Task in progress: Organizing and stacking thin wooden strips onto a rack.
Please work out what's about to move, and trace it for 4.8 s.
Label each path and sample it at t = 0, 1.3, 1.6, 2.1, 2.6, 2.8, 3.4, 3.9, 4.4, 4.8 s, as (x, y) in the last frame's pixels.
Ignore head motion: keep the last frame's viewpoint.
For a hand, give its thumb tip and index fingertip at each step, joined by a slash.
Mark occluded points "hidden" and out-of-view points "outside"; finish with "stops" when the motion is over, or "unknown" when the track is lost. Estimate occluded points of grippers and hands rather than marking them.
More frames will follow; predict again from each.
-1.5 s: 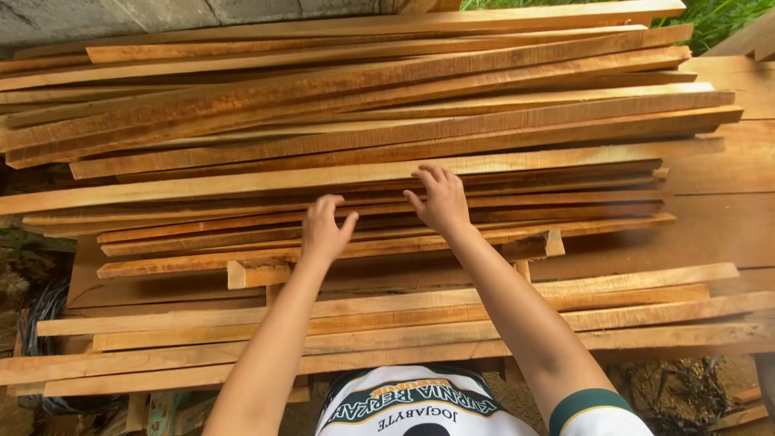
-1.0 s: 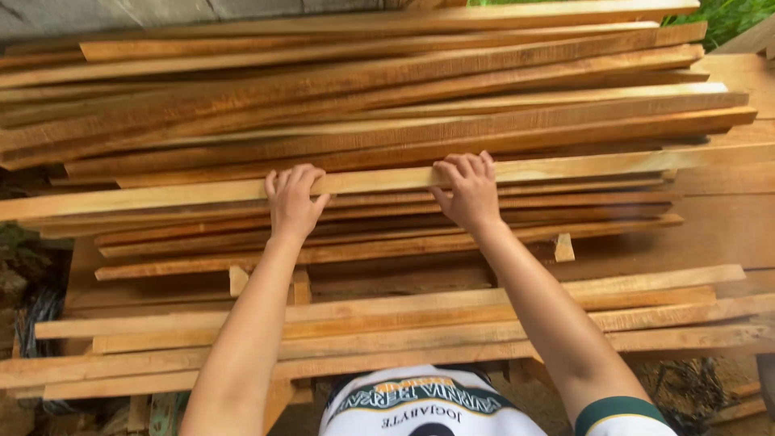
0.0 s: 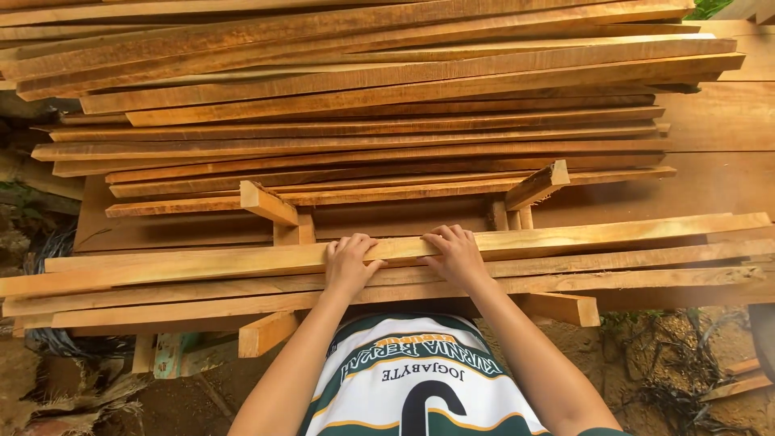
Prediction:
left hand: (380, 266)/(377, 244) (393, 280)/(371, 240) (390, 283)/(371, 241) (390, 282)/(370, 245) (392, 281)/(370, 242) (394, 282)/(371, 241) (380, 308)/(383, 249) stops
right hand: (427, 261)/(424, 239) (415, 266)/(425, 251) (417, 270)/(427, 249) (409, 270)/(415, 250) (407, 262)/(411, 251) (406, 267)/(410, 253) (397, 249)/(416, 237) (389, 243)/(418, 246) (392, 242)/(415, 241) (393, 241)/(414, 241)

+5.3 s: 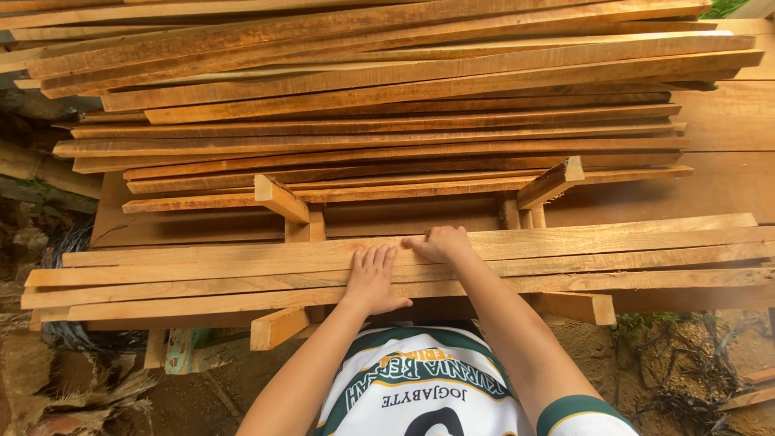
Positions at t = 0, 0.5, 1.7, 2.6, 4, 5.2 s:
long pale yellow wooden strip: hidden outside outside outside (395, 26) (411, 148)
left hand: (406, 305)/(395, 248) (414, 245)/(398, 236) outside outside (340, 42)/(324, 21) (350, 170)/(336, 146)
right hand: (404, 240)/(426, 242) (405, 224)/(420, 225) outside (455, 9)/outside (462, 51)/(475, 19) (491, 164)/(497, 134)

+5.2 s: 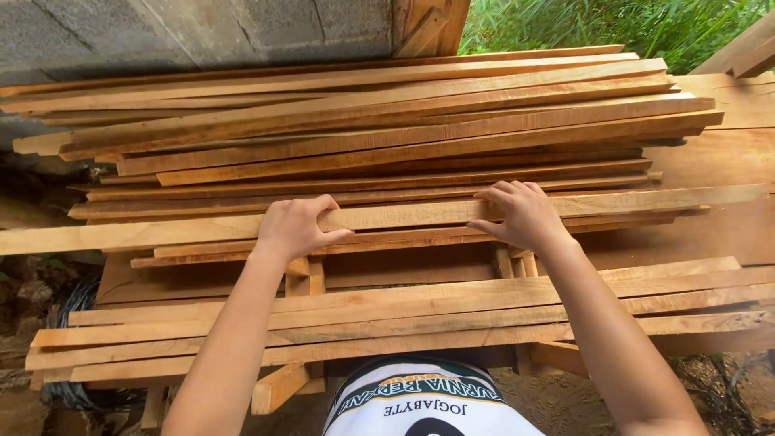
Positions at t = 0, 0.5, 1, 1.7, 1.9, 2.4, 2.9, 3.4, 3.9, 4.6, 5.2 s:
long pale yellow wooden strip: (400, 216) (403, 266) (400, 291) (399, 293) (398, 292) (399, 292) (399, 293) (399, 293) (396, 292) stops
left hand: (344, 236)/(331, 213) (379, 281)/(368, 260) (383, 305)/(377, 289) (389, 315)/(372, 296) (388, 313)/(373, 294) (388, 315)/(374, 294) (387, 315)/(373, 296) (386, 315)/(373, 296) (386, 315)/(372, 295) (382, 313)/(373, 289) (384, 314)/(373, 289)
right hand: (476, 225)/(480, 197) (436, 278)/(438, 251) (430, 297)/(433, 281) (427, 298)/(432, 280) (428, 298)/(433, 281) (433, 294)/(435, 281) (423, 298)/(433, 287) (423, 297)/(433, 282) (418, 290)/(426, 279) (416, 294)/(426, 289) (417, 295)/(425, 286)

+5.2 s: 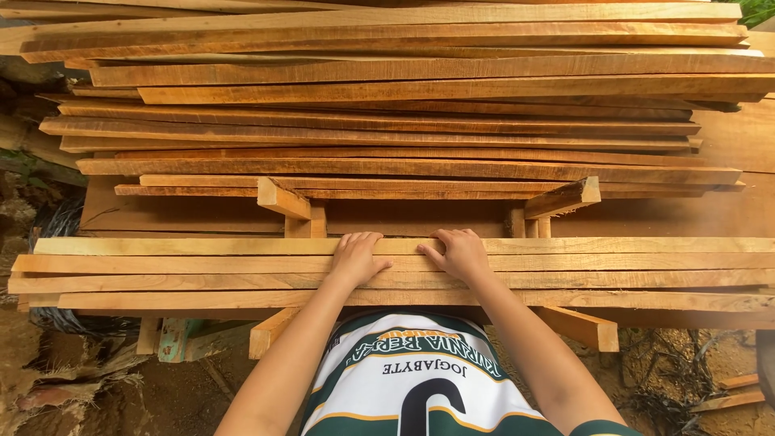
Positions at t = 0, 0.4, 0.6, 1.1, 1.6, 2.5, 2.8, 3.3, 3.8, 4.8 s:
left hand: (389, 264)/(379, 238) (391, 264)/(375, 239) (390, 264)/(377, 238) (397, 256)/(379, 235) (391, 251)/(379, 234) (389, 232)/(376, 241) (390, 232)/(378, 242) (393, 240)/(381, 242) (388, 235)/(382, 241) (391, 310)/(395, 255)
right hand: (426, 248)/(435, 239) (417, 246)/(431, 246) (422, 250)/(430, 241) (422, 248)/(435, 240) (424, 244)/(436, 238) (414, 229)/(434, 239) (417, 230)/(433, 238) (410, 242)/(427, 241) (404, 233)/(423, 241) (415, 281)/(431, 243)

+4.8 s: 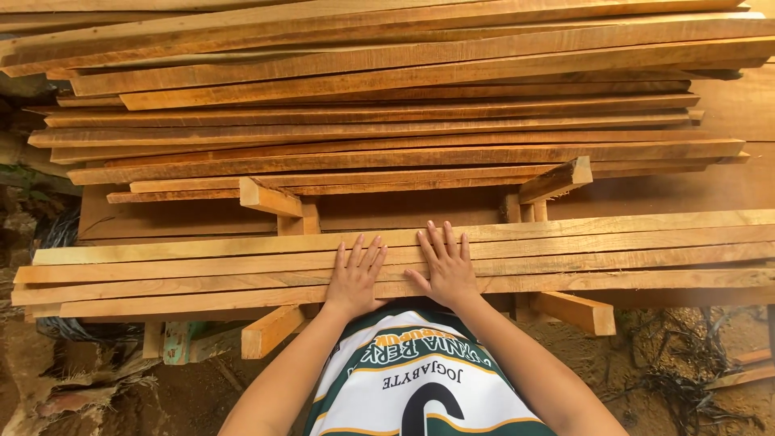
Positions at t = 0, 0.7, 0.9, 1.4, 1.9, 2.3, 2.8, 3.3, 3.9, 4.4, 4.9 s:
long light wooden strip: (397, 256) (397, 256) (397, 256) (397, 256) (397, 256) (397, 256) (397, 256) (397, 256) (395, 247) (403, 230) (403, 235)
long pale yellow wooden strip: (397, 239) (397, 239) (397, 239) (397, 239) (397, 239) (397, 239) (397, 239) (397, 239) (395, 230) (401, 213) (401, 217)
bundle of thin wooden strips: (398, 281) (398, 281) (398, 281) (398, 281) (398, 281) (398, 281) (398, 281) (400, 279) (395, 273) (403, 255) (403, 259)
left hand: (385, 303)/(385, 248) (390, 315)/(384, 248) (384, 312)/(383, 247) (370, 302)/(383, 251) (368, 304)/(381, 248) (393, 287)/(379, 255) (333, 299)/(339, 307) (321, 285)/(334, 280) (323, 279)/(333, 291) (336, 255)/(321, 272) (395, 275)/(380, 237)
right hand: (406, 273)/(420, 233) (425, 305)/(418, 247) (412, 301)/(419, 245) (400, 229)/(429, 240) (398, 226)/(419, 235) (427, 261)/(429, 235) (479, 288)/(481, 298) (498, 271)/(478, 287) (499, 258)/(480, 263) (488, 239)/(486, 258) (445, 270)/(458, 251)

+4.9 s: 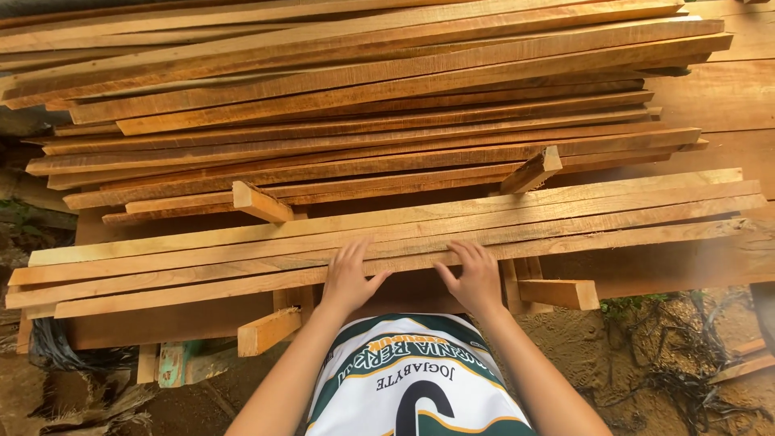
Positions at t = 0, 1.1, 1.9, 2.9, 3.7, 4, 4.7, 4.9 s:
long light wooden strip: (392, 234) (389, 236) (392, 235) (387, 235) (417, 230) stops
long pale yellow wooden strip: (390, 218) (387, 220) (390, 220) (385, 219) (414, 216) stops
bundle of thin wooden strips: (395, 257) (392, 259) (395, 259) (390, 259) (421, 254) stops
left hand: (388, 271)/(371, 236) (376, 278)/(384, 233) (378, 279)/(385, 235) (392, 281)/(386, 227) (436, 245)/(419, 208) (435, 245)/(417, 212) (427, 271)/(410, 212) (403, 275)/(408, 221)
right hand: (435, 263)/(446, 244) (407, 219)/(422, 202) (405, 207)/(424, 209) (385, 198)/(412, 206) (478, 211)/(474, 242) (474, 231)/(472, 241) (466, 241)/(465, 255) (464, 243)/(464, 255)

